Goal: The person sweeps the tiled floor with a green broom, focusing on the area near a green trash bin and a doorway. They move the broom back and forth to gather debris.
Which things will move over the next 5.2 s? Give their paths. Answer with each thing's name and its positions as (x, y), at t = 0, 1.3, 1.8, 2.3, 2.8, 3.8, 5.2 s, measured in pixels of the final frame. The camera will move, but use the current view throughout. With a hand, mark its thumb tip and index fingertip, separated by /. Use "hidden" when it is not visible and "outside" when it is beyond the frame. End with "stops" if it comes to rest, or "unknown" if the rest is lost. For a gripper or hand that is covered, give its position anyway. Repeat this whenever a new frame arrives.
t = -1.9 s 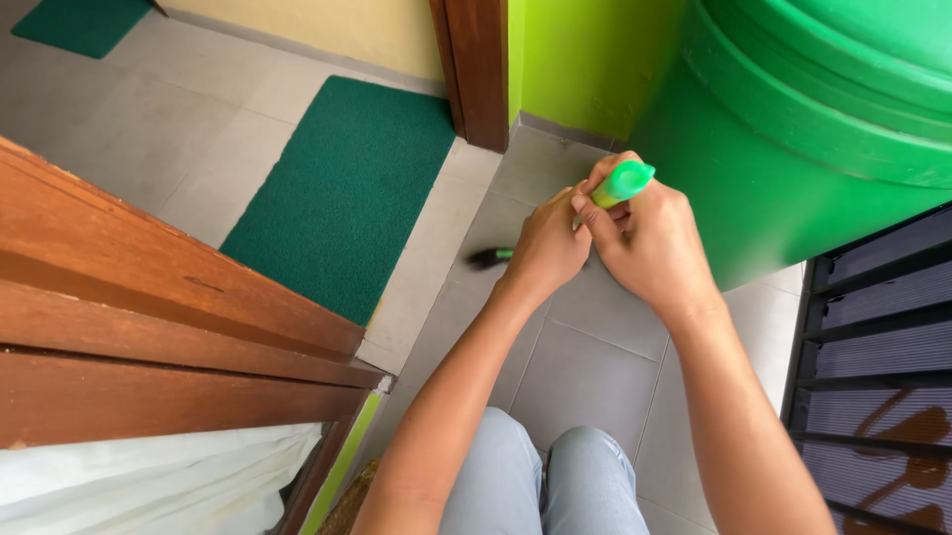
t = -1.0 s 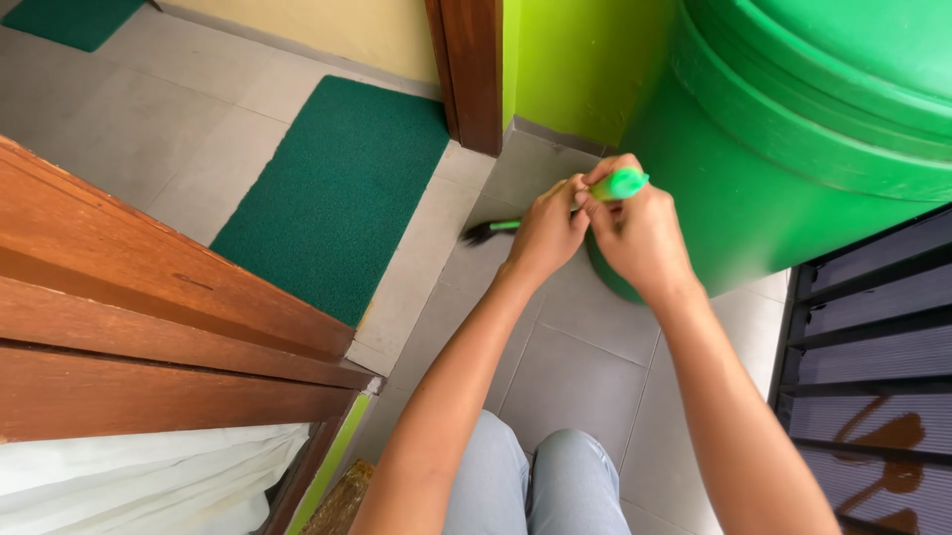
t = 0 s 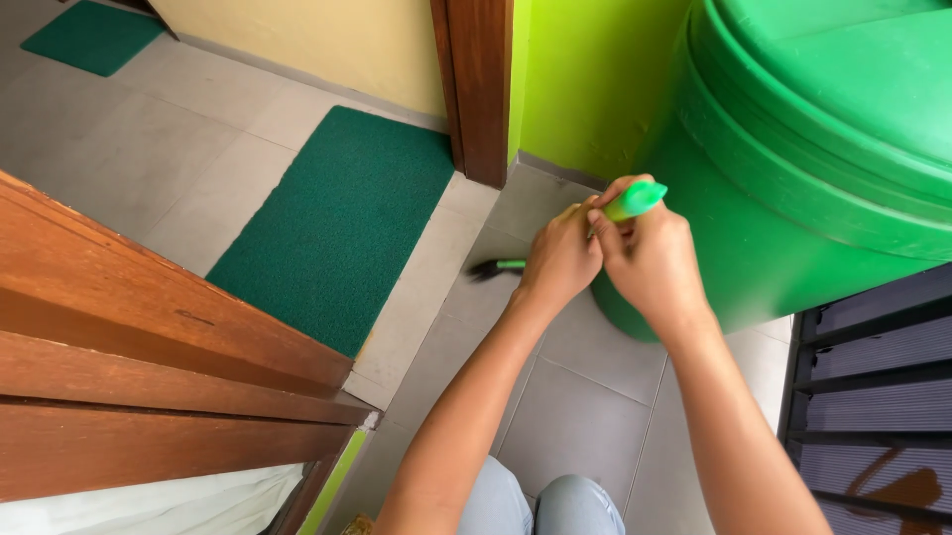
green broom with black bristles: (613, 211) (611, 217) (579, 226) (588, 209) (552, 245) (563, 241) (557, 223)
left hand: (600, 222)/(601, 203) (602, 237)/(610, 216) (586, 232)/(584, 223) (584, 234)/(584, 229) (556, 266)/(561, 257) (571, 242)/(571, 230) (577, 241)/(565, 232)
right hand: (591, 215)/(604, 206) (596, 220)/(611, 203) (567, 227)/(583, 212) (570, 211)/(589, 194) (548, 287)/(554, 269) (550, 246)/(561, 230) (545, 225)/(564, 209)

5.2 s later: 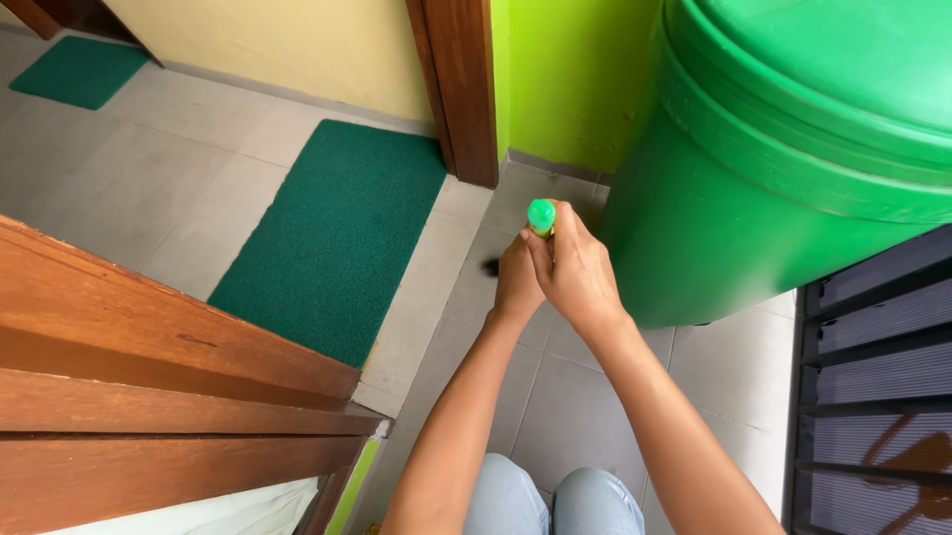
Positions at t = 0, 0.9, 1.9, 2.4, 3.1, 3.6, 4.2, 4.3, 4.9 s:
green broom with black bristles: (540, 229) (543, 258) (567, 243) (574, 225) (557, 217) (532, 263) (570, 220) (569, 225) (560, 257)
left hand: (562, 245)/(550, 237) (560, 266)/(549, 262) (569, 254)/(555, 230) (572, 248)/(572, 216) (567, 238)/(560, 242) (547, 264)/(537, 259) (574, 246)/(564, 196) (565, 255)/(564, 206) (549, 261)/(558, 237)
right hand: (526, 233)/(543, 216) (530, 264)/(545, 254) (549, 251)/(557, 233) (553, 232)/(569, 216) (536, 226)/(556, 212) (519, 265)/(528, 249) (550, 230)/(567, 212) (550, 236)/(566, 217) (548, 264)/(556, 249)

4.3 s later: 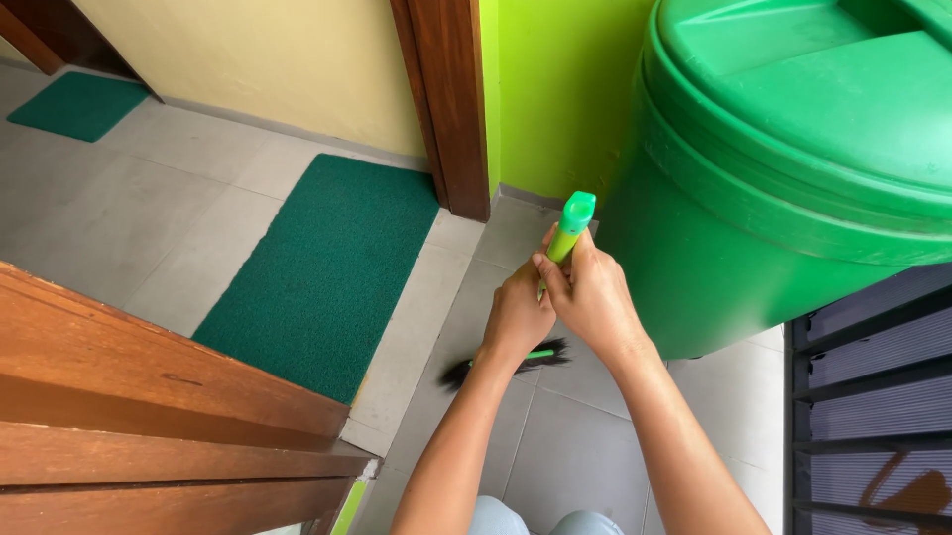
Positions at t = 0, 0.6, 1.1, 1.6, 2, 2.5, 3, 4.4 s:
green broom with black bristles: (558, 250) (550, 280) (576, 237) (549, 277) (583, 230) (548, 265) (595, 236) (564, 249)
left hand: (556, 279)/(553, 232) (540, 284)/(548, 262) (568, 280)/(564, 255) (538, 284)/(546, 257) (572, 273)/(568, 250) (536, 275)/(538, 263) (582, 284)/(580, 254) (554, 278)/(550, 244)
right hand: (539, 261)/(555, 243) (539, 288)/(546, 273) (565, 239)/(575, 217) (538, 282)/(548, 266) (567, 224)/(588, 205) (534, 274)/(545, 255) (581, 231)/(599, 217) (546, 252)/(559, 233)

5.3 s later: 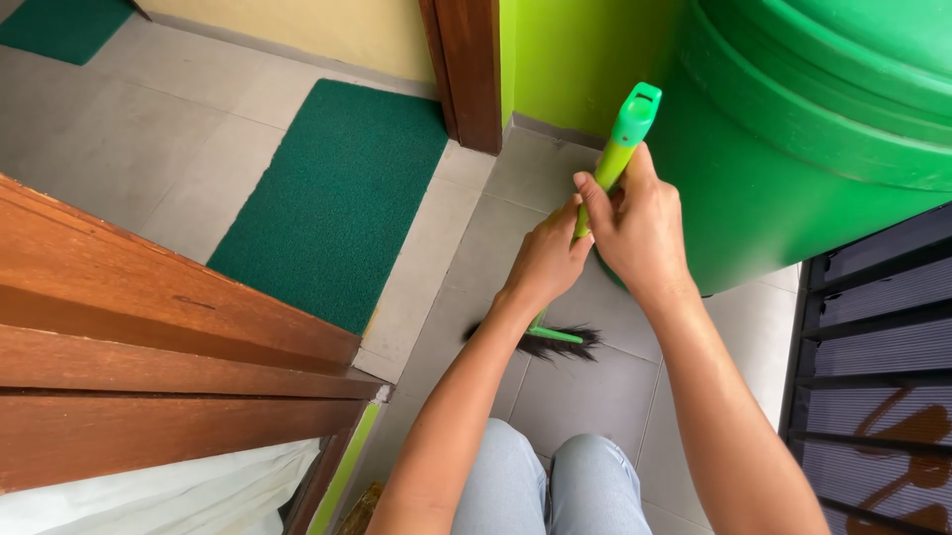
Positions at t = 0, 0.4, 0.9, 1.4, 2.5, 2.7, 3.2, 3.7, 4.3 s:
green broom with black bristles: (598, 187) (583, 192) (585, 167) (559, 175) (527, 189) (532, 204) (575, 200) (555, 250) (592, 223)
left hand: (591, 234)/(579, 193) (589, 213)/(586, 188) (581, 222)/(562, 181) (557, 228)/(551, 195) (529, 224)/(516, 197) (545, 224)/(531, 205) (568, 244)/(564, 225) (557, 250)/(555, 229) (576, 257)/(569, 241)
right hand: (581, 176)/(611, 168) (561, 193)/(582, 188) (562, 163)/(594, 147) (541, 177)/(569, 154) (507, 195)/(529, 188) (514, 214)/(533, 196) (553, 195)/(575, 182) (539, 255)/(549, 242) (567, 221)/(589, 209)

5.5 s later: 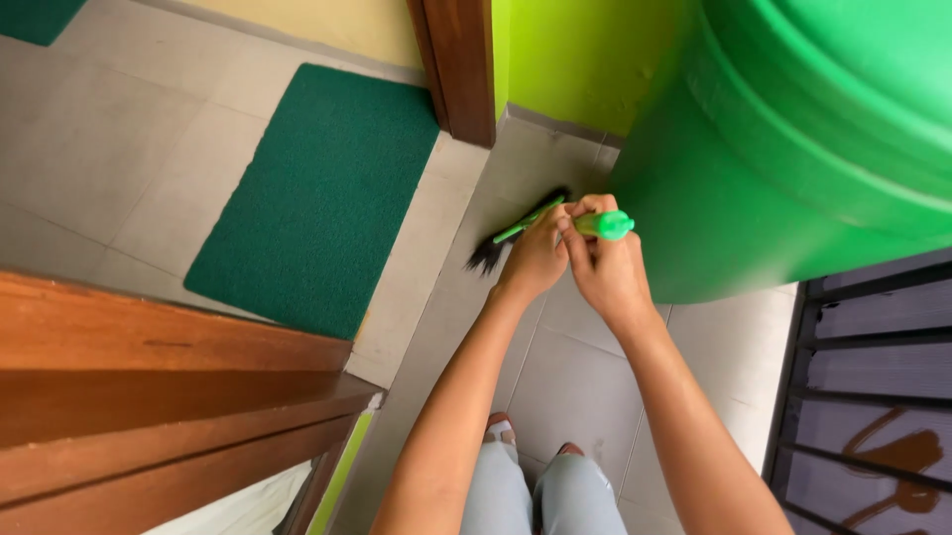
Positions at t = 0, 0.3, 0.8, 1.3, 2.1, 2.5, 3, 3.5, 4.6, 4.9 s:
green broom with black bristles: (582, 224) (624, 226) (604, 259) (747, 292) (834, 360) (849, 379) (915, 379) (735, 376) (572, 261) (552, 194)
left hand: (570, 226)/(576, 213) (594, 242)/(604, 227) (594, 288)/(603, 252) (781, 344)/(806, 335) (871, 420)/(914, 423) (862, 435)/(883, 438) (945, 455)/outside (761, 425)/(785, 428) (613, 281)/(616, 272) (612, 233)/(614, 221)
right hand: (562, 219)/(576, 209) (606, 210)/(620, 216) (627, 264)/(641, 247) (918, 313)/(915, 313) outside outside outside (905, 463)/(875, 452) (639, 281)/(642, 264) (632, 225)/(637, 198)

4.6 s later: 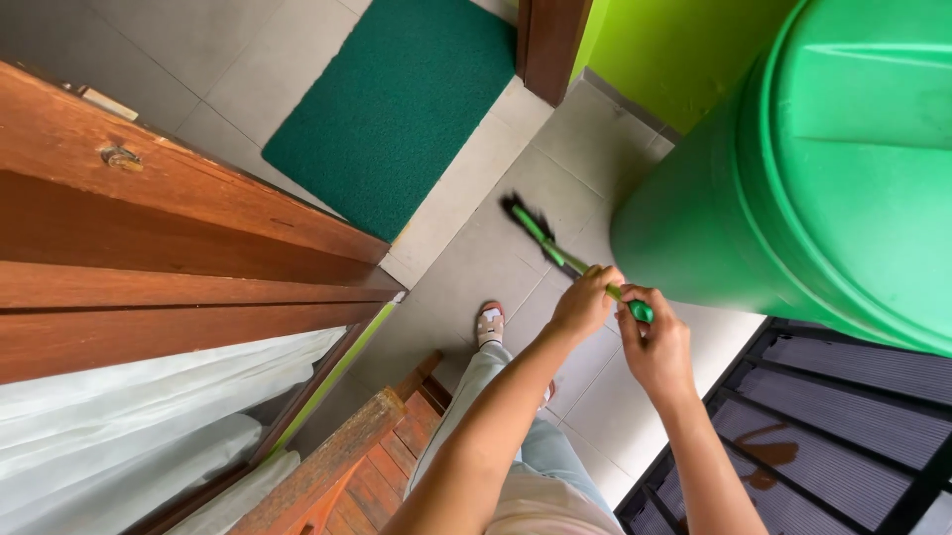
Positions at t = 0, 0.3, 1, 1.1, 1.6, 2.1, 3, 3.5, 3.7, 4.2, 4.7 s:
green broom with black bristles: (589, 273) (591, 236) (588, 184) (594, 181) (582, 200) (598, 167) (611, 113) (626, 105) (635, 88) (609, 127) (609, 37)
left hand: (611, 288)/(615, 282) (619, 265)/(623, 259) (607, 229)/(612, 222) (614, 226)/(621, 218) (616, 228)/(625, 221) (634, 203)/(638, 201) (634, 161)/(644, 153) (645, 149)/(650, 146) (655, 131)/(657, 132) (646, 153)/(652, 150) (646, 75)/(656, 64)
right hand: (621, 307)/(627, 298) (627, 281)/(635, 267) (600, 236)/(608, 226) (618, 234)/(625, 222) (638, 206)/(643, 202) (641, 193)/(653, 184) (642, 139)/(655, 127) (659, 114)/(666, 104) (664, 104)/(674, 93) (665, 104)/(674, 93) (646, 29)/(654, 10)

